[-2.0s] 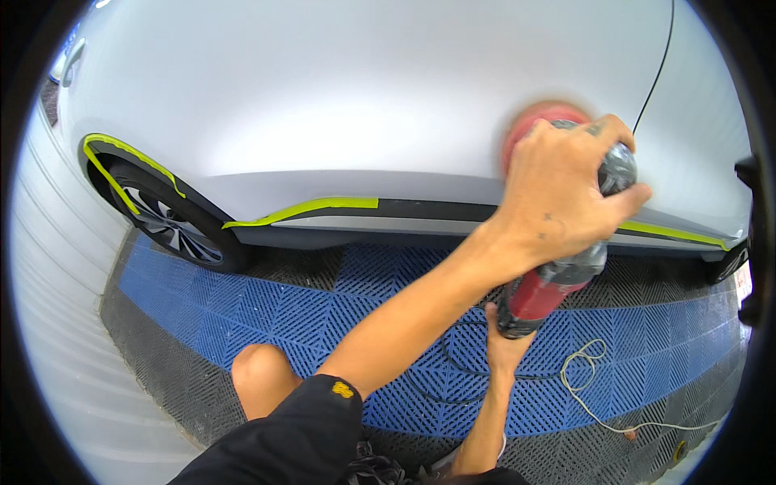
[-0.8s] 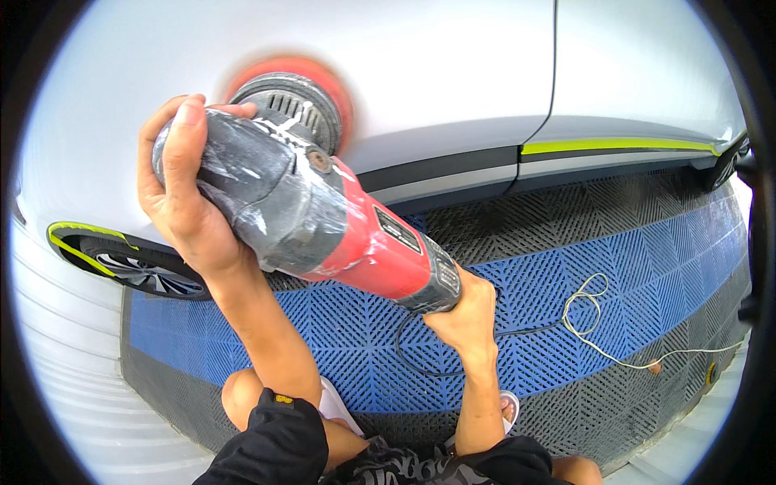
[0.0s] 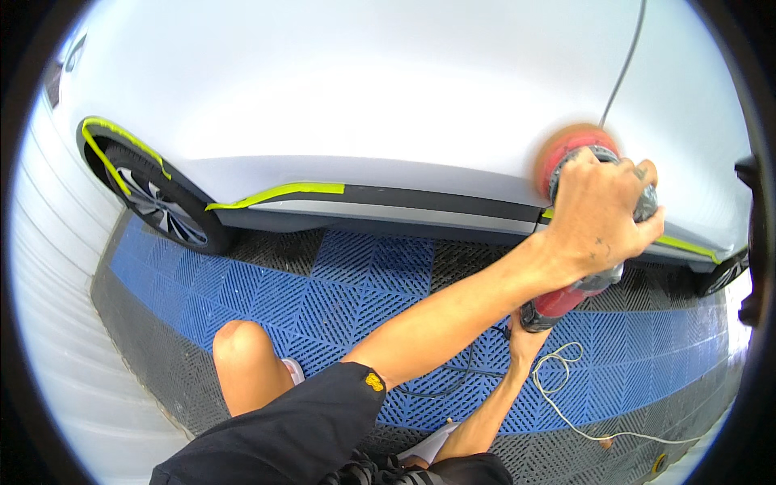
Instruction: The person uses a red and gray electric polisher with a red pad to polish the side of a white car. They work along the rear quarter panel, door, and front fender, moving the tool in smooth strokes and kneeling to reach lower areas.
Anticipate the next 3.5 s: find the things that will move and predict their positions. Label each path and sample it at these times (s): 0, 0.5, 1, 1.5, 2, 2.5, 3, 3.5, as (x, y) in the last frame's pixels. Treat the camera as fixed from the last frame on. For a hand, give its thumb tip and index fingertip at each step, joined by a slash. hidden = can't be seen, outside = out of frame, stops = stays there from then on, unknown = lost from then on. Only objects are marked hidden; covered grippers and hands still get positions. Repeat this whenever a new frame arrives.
red and gray electric polisher: (590, 276) (431, 230) (235, 205) (447, 251) (323, 151) (193, 199) (236, 221) (312, 235)
left hand: (653, 212)/(639, 189) (404, 118)/(382, 104) (157, 142)/(170, 138) (383, 124)/(364, 118) (268, 147)/(210, 111) (149, 171)/(136, 171) (184, 208)/(174, 206) (256, 223)/(238, 214)
right hand: (508, 301)/(532, 292) (402, 283)/(419, 280) (328, 271)/(335, 253) (416, 293)/(448, 279) (356, 276)/(369, 269) (277, 242)/(279, 224) (335, 250)/(332, 232) (414, 259)/(419, 246)

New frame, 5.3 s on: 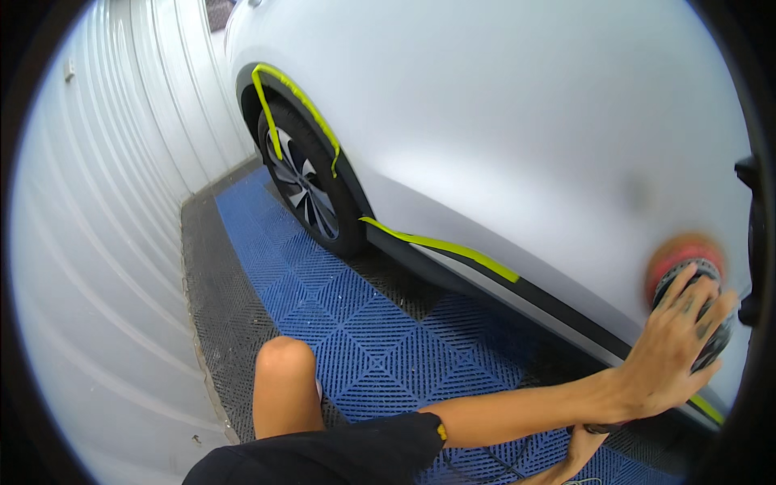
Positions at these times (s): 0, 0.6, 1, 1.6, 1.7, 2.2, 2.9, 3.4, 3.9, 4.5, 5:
red and gray electric polisher: (709, 339) (418, 176) (319, 133) (279, 108) (305, 133) (308, 135) (240, 73) (297, 135) (347, 196) (265, 59) (231, 42)
left hand: (705, 359)/(726, 293) (358, 130)/(335, 91) (281, 70)/(270, 52) (248, 54)/(248, 46) (266, 73)/(260, 58) (268, 76)/(263, 55) (216, 42)/(226, 39) (259, 78)/(258, 62) (317, 120)/(303, 87) (253, 1)/outside (223, 16)/(230, 18)
right hand: (577, 411)/(598, 399) (404, 279)/(431, 267) (344, 218)/(359, 216) (322, 200)/(338, 181) (338, 220)/(356, 203) (335, 215)/(346, 201) (282, 138)/(291, 119) (339, 224)/(352, 210) (366, 263)/(381, 255) (277, 145)/(297, 137) (253, 83)/(265, 61)

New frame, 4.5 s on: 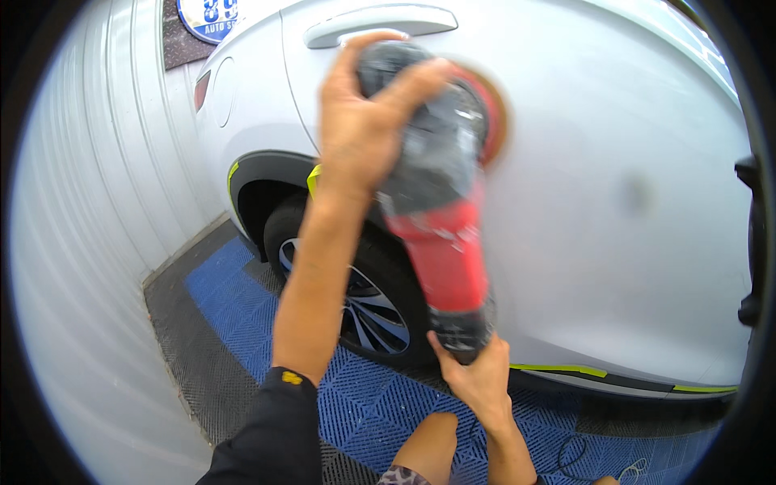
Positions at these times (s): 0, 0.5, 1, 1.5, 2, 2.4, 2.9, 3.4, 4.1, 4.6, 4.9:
red and gray electric polisher: (434, 212) (298, 127) (461, 135) (565, 69) (649, 113) (737, 197) (726, 183) (664, 130) (628, 101) (698, 169) (746, 222)
left hand: (442, 75)/(407, 49) (250, 57)/(256, 62) outside/(381, 5) outside outside unknown
right hand: (435, 338)/(456, 322) (409, 256)/(430, 214) (526, 326)/(553, 293) (593, 300)/(622, 276) (627, 336)/(695, 269) (669, 359)/(726, 315) (643, 359)/(714, 314) (609, 340)/(680, 278) (611, 327)/(664, 252) (639, 346)/(702, 296) (668, 357)/(728, 327)

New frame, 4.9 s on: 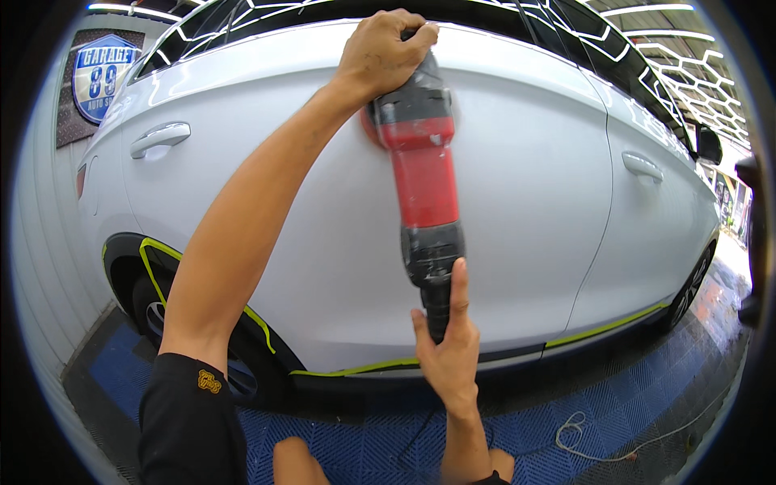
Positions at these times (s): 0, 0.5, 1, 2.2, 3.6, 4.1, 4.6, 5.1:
red and gray electric polisher: (421, 158) (508, 168) (504, 175) (218, 160) (407, 176) (271, 164) (253, 166) (332, 157)
left hand: (426, 30)/(418, 41) (111, 275)/(116, 218) (191, 333)/(195, 303) (220, 63)/(226, 71) (422, 53)/(408, 58) (265, 57)/(267, 70) (241, 65)/(243, 78) (331, 47)/(329, 56)
right hand: (416, 313)/(467, 256) (467, 322)/(532, 273) (465, 329)/(529, 279) (272, 308)/(264, 243) (399, 333)/(447, 277) (323, 315)/(331, 249) (315, 318)/(315, 252) (371, 321)/(397, 255)

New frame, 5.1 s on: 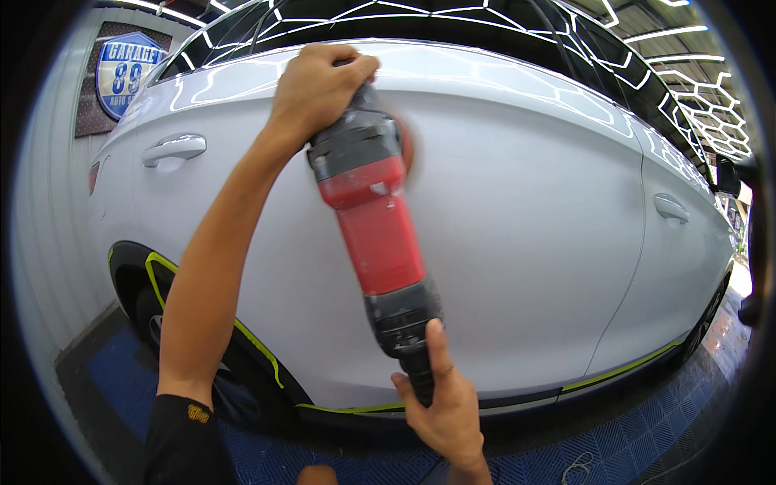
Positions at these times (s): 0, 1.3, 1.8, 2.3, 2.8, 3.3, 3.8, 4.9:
red and gray electric polisher: (367, 200) (277, 206) (222, 245) (287, 266) (375, 272) (466, 283) (494, 316) (272, 335)
left hand: (371, 68)/(366, 78) (271, 81)/(274, 95) (196, 140)/(204, 150) (259, 147)/(264, 158) (367, 134)/(367, 146) (486, 149)/(469, 157) (525, 218)/(514, 214) (215, 252)/(222, 254)
right hand: (396, 378)/(435, 316) (333, 379)/(342, 315) (305, 381)/(291, 327) (350, 394)/(363, 343) (403, 395)/(439, 350) (446, 395)/(473, 381) (446, 398)/(456, 396) (342, 406)/(356, 386)

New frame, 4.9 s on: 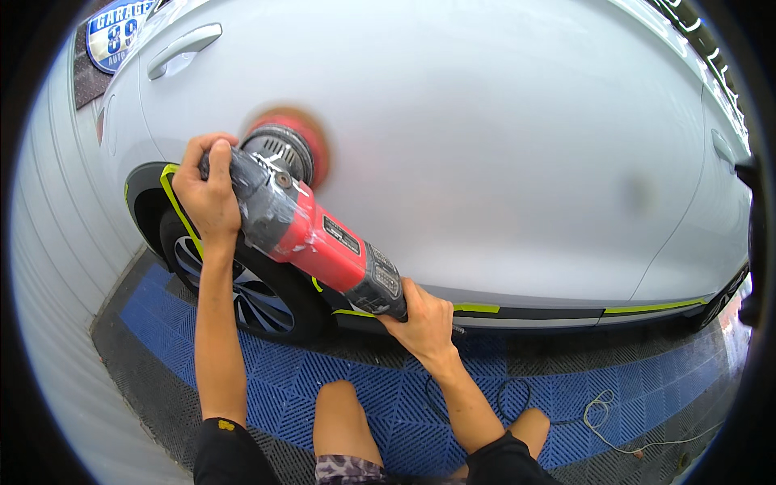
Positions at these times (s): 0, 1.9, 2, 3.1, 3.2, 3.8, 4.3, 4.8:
red and gray electric polisher: (297, 228) (578, 296) (567, 300) (386, 310) (405, 315) (468, 321) (543, 343) (584, 352)
left hand: (221, 139)/(231, 141) (630, 234)/(624, 234) (616, 241)/(610, 241) (335, 263)/(338, 257) (360, 265)/(363, 259) (461, 263)/(465, 256) (578, 286)/(575, 284) (620, 300)/(616, 293)
right hand: (380, 309)/(397, 285) (511, 324)/(516, 321) (504, 325)/(509, 322) (433, 351)/(442, 338) (444, 356)/(453, 343) (478, 368)/(487, 357) (503, 379)/(509, 377) (507, 388)/(527, 373)

